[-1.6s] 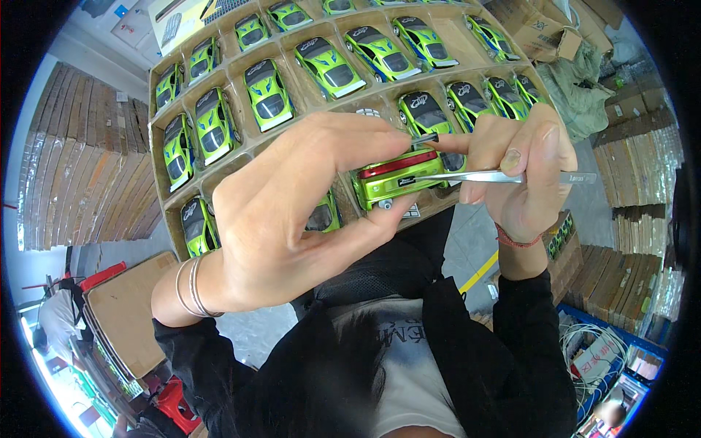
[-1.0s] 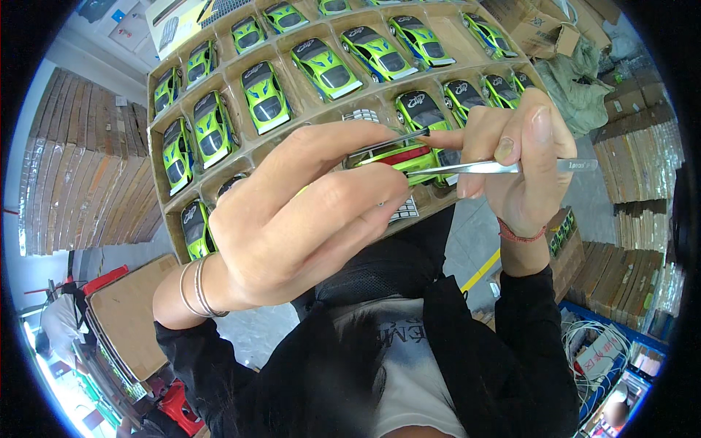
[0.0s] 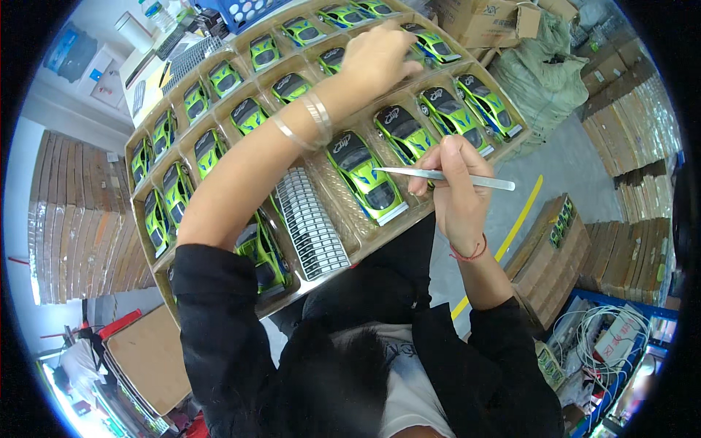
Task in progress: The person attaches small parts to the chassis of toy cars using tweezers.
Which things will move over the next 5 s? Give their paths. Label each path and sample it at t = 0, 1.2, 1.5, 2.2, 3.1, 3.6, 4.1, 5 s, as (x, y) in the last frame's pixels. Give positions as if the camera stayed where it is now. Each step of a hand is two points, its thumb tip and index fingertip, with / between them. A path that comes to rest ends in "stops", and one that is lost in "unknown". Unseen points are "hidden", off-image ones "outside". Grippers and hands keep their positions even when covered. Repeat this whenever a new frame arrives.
metal tweezers: (444, 176) (365, 222) (368, 220) (369, 232) (366, 234) (364, 239) (366, 233) (359, 233)
green toy car: (334, 61) (264, 207) (265, 211) (271, 220) (290, 246) (290, 247) (291, 249) (294, 252)
small black license plate sticker: hidden hidden hidden (315, 251) (294, 254) (293, 255) (294, 255) hidden
left hand: (412, 59)/(411, 40) (244, 228)/(230, 185) (243, 232)/(227, 196) (262, 246)/(226, 191) (288, 269)/(257, 225) (289, 271)/(262, 227) unknown
right hand: (451, 143)/(429, 167) (338, 199)/(353, 227) (337, 195)/(354, 222) (389, 180)/(376, 219) (404, 140)/(376, 213) (403, 148)/(374, 215) (395, 139)/(374, 211) (381, 139)/(368, 212)

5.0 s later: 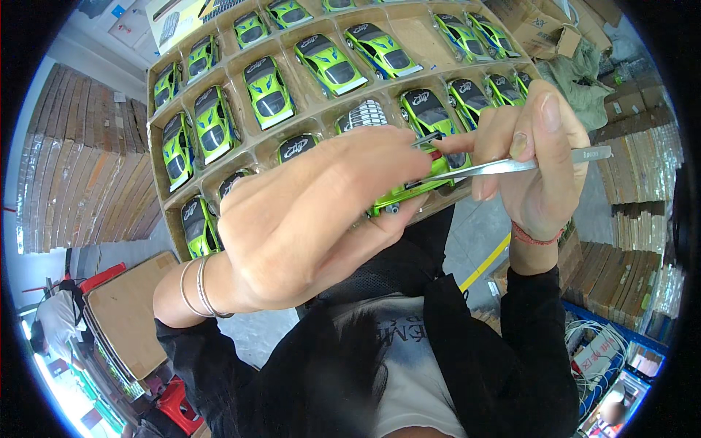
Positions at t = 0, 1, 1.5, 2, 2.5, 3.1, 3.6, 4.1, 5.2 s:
metal tweezers: (513, 165) (548, 163) (495, 151) (476, 154) (475, 157) (470, 160) (452, 169) (456, 172) (509, 171)
green toy car: (414, 181) (456, 47) (426, 42) stops
green toy car: (382, 50) (382, 50) (386, 57) (390, 64) (397, 63) (400, 39) (372, 94) (347, 151) (392, 179)
left hand: (394, 204)/(401, 150) (462, 55)/(464, 36) (404, 74)/(410, 60) (384, 46)/(400, 38) (397, 71)/(411, 61) (405, 31)/(403, 21) (383, 8)/outside (389, 127)/(389, 64) (385, 206)/(403, 132)
right hand: (558, 91)/(525, 147) (583, 147)/(550, 151) (520, 116)/(482, 141) (498, 118)/(461, 147) (499, 123)/(462, 150) (487, 122)/(455, 157) (454, 133)/(433, 168) (437, 136)/(431, 171) (568, 106)/(527, 150)

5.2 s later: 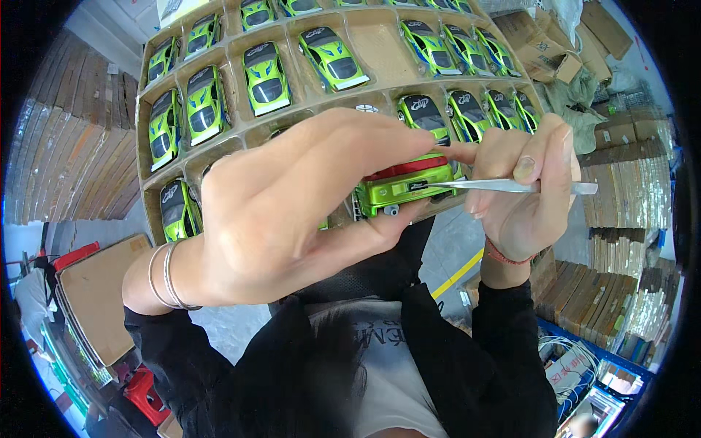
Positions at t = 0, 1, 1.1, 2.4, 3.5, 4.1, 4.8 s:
metal tweezers: (509, 186) (511, 181) (512, 182) (521, 185) (468, 182) (463, 196) (456, 189)
green toy car: (405, 182) (408, 169) (409, 169) (395, 159) (387, 54) stops
green toy car: (332, 59) (332, 59) (332, 59) (332, 59) (345, 62) (327, 31) (394, 155)
left hand: (383, 208)/(416, 135) (381, 216)/(396, 185) (382, 216)/(397, 185) (374, 197)/(381, 170) (340, 87)/(368, 71) (330, 47)/outside (342, 172)/(390, 129)
right hand: (574, 133)/(530, 169) (565, 119)/(528, 164) (565, 119)/(528, 164) (574, 125)/(520, 165) (467, 145)/(446, 179) (462, 162)/(439, 190) (440, 153)/(425, 184)

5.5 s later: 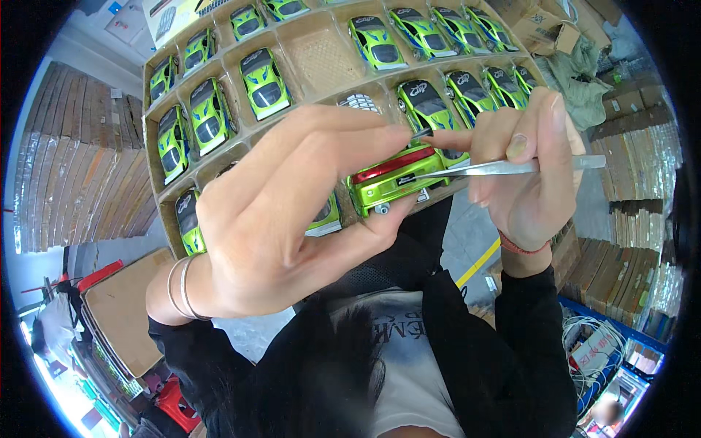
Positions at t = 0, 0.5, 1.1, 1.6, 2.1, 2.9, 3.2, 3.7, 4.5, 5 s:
metal tweezers: (509, 168) (510, 170) (508, 164) (491, 146) (467, 153) (466, 177) (465, 178) (520, 193) (519, 181) (518, 184)
green toy car: (396, 177) (397, 174) (394, 165) (329, 53) (322, 59) stops
green toy car: (264, 83) (264, 83) (264, 83) (264, 83) (277, 64) (415, 147) (406, 150) (410, 184) (416, 191) (414, 191)
small black license plate sticker: hidden hidden hidden hidden hidden hidden hidden (450, 207) (417, 196) (413, 198)
left hand: (378, 203)/(391, 132) (385, 204)/(395, 134) (369, 206)/(380, 179) (331, 65)/(336, 46) (256, 87)/(272, 72) (364, 174)/(392, 114) (365, 180)/(390, 128) (385, 207)/(407, 133) (391, 217)/(412, 149) (391, 219)/(412, 150)
right hand: (564, 97)/(526, 151) (566, 103)/(526, 155) (568, 96)/(530, 148) (520, 101)/(481, 138) (477, 114)/(448, 149) (452, 143)/(440, 178) (441, 145)/(432, 179) (574, 134)/(537, 174) (572, 113)/(533, 164) (569, 114)/(531, 167)

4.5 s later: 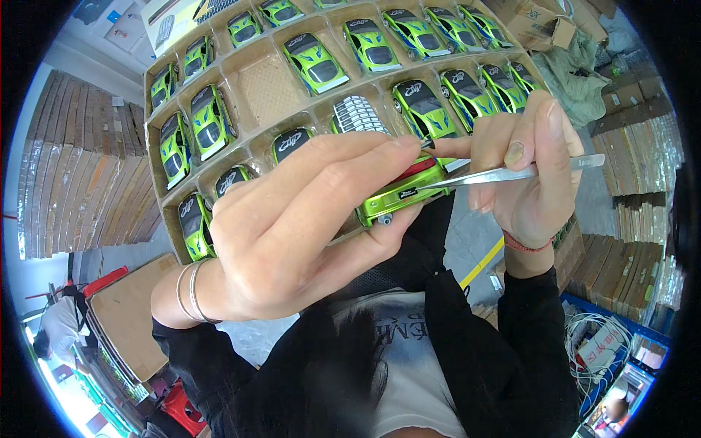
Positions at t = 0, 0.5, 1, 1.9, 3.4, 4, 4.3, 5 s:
metal tweezers: (509, 174) (509, 176) (506, 169) (452, 161) (462, 175) (469, 175) (507, 192) (500, 180)
green toy car: (403, 186) (403, 187) (397, 172) (260, 81) stops
green toy car: (210, 120) (210, 120) (210, 120) (208, 119) (353, 133) (381, 167) (394, 185) (391, 194)
small black license plate sticker: hidden hidden hidden hidden hidden hidden (427, 210) (399, 200)
left hand: (384, 214)/(399, 146) (383, 216)/(399, 147) (383, 213)/(384, 182) (205, 158)/(210, 138) (309, 142)/(305, 82) (364, 197)/(375, 129) (372, 218)/(381, 147) (383, 219)/(386, 154)
right hand: (560, 103)/(523, 156) (557, 104)/(520, 159) (556, 101)/(521, 152) (460, 117)/(437, 159) (453, 140)/(441, 173) (447, 146)/(442, 176) (576, 127)/(535, 169) (559, 109)/(517, 161)

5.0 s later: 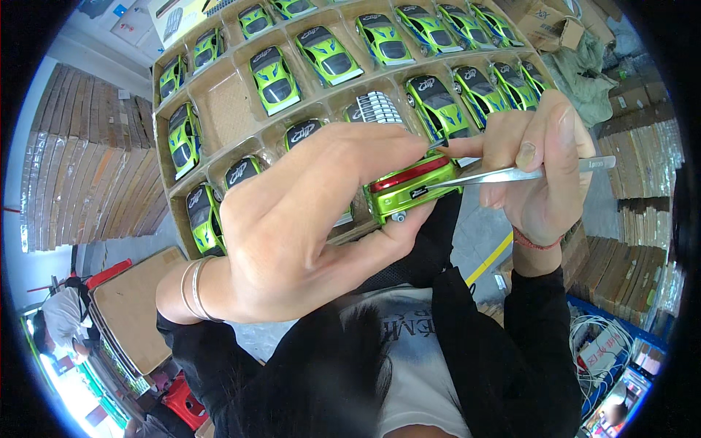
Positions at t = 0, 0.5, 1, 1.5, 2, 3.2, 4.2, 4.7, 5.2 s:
metal tweezers: (517, 174) (518, 180) (517, 179) (523, 144) (471, 152) (479, 179) (526, 197) (525, 191) (523, 191)
green toy car: (411, 185) (414, 184) (417, 182) (243, 110) (224, 110) stops
green toy car: (183, 139) (183, 139) (183, 139) (183, 139) (185, 136) (406, 149) (422, 196) (419, 195) (417, 193)
small black license plate sticker: hidden hidden hidden hidden hidden hidden (435, 210) (424, 199) (421, 197)
right hand: (574, 108)/(533, 156) (577, 118)/(532, 163) (579, 117)/(533, 163) (579, 110)/(534, 135) (496, 110)/(462, 146) (460, 145)/(447, 179) (592, 134)/(549, 179) (584, 129)/(535, 172) (581, 129)/(532, 172)

